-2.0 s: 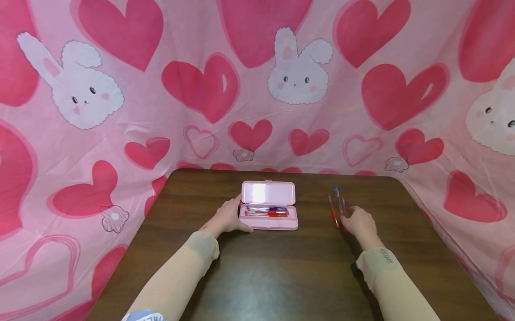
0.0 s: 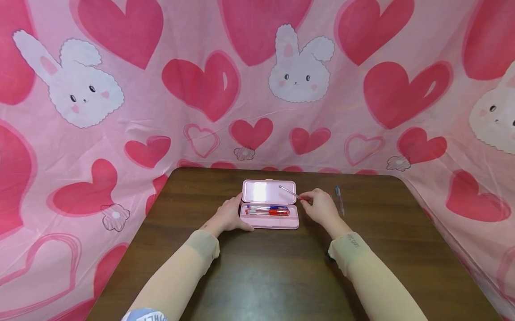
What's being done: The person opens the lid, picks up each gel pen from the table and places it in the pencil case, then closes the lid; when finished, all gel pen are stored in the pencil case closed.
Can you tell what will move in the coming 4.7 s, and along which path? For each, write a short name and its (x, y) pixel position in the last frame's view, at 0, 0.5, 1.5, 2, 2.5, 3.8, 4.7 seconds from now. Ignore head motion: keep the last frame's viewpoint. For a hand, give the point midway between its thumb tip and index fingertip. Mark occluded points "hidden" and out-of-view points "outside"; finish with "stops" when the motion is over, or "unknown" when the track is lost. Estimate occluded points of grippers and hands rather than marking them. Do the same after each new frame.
red gel pen: (295, 194) (276, 202) (266, 210) stops
light blue gel pen: (340, 201) (340, 201) (340, 201) (340, 201) hidden (340, 197) (322, 183)
right hand: (302, 200) (282, 206) (269, 214) (282, 203) (321, 187) (343, 200) (323, 186)

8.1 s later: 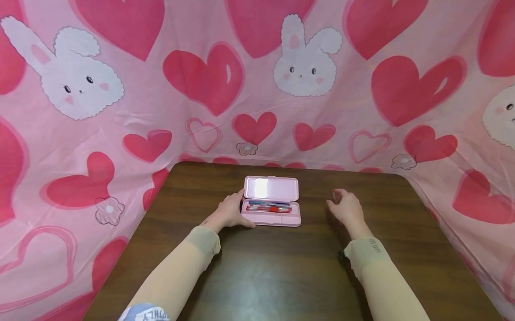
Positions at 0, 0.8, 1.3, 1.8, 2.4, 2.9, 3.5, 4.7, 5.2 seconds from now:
red gel pen: hidden (337, 204) (338, 203) (328, 194) (300, 192) (280, 197) (270, 203) stops
right hand: (333, 197) (342, 210) (342, 210) (331, 201) (304, 197) (286, 203) (274, 206) (282, 176) (284, 175)

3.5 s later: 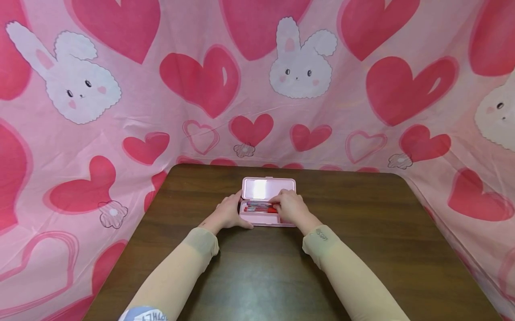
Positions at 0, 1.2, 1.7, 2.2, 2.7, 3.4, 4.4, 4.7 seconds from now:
right hand: (271, 207) (280, 177) (282, 176) (283, 178) (282, 185) (280, 206) (277, 222) (277, 223)

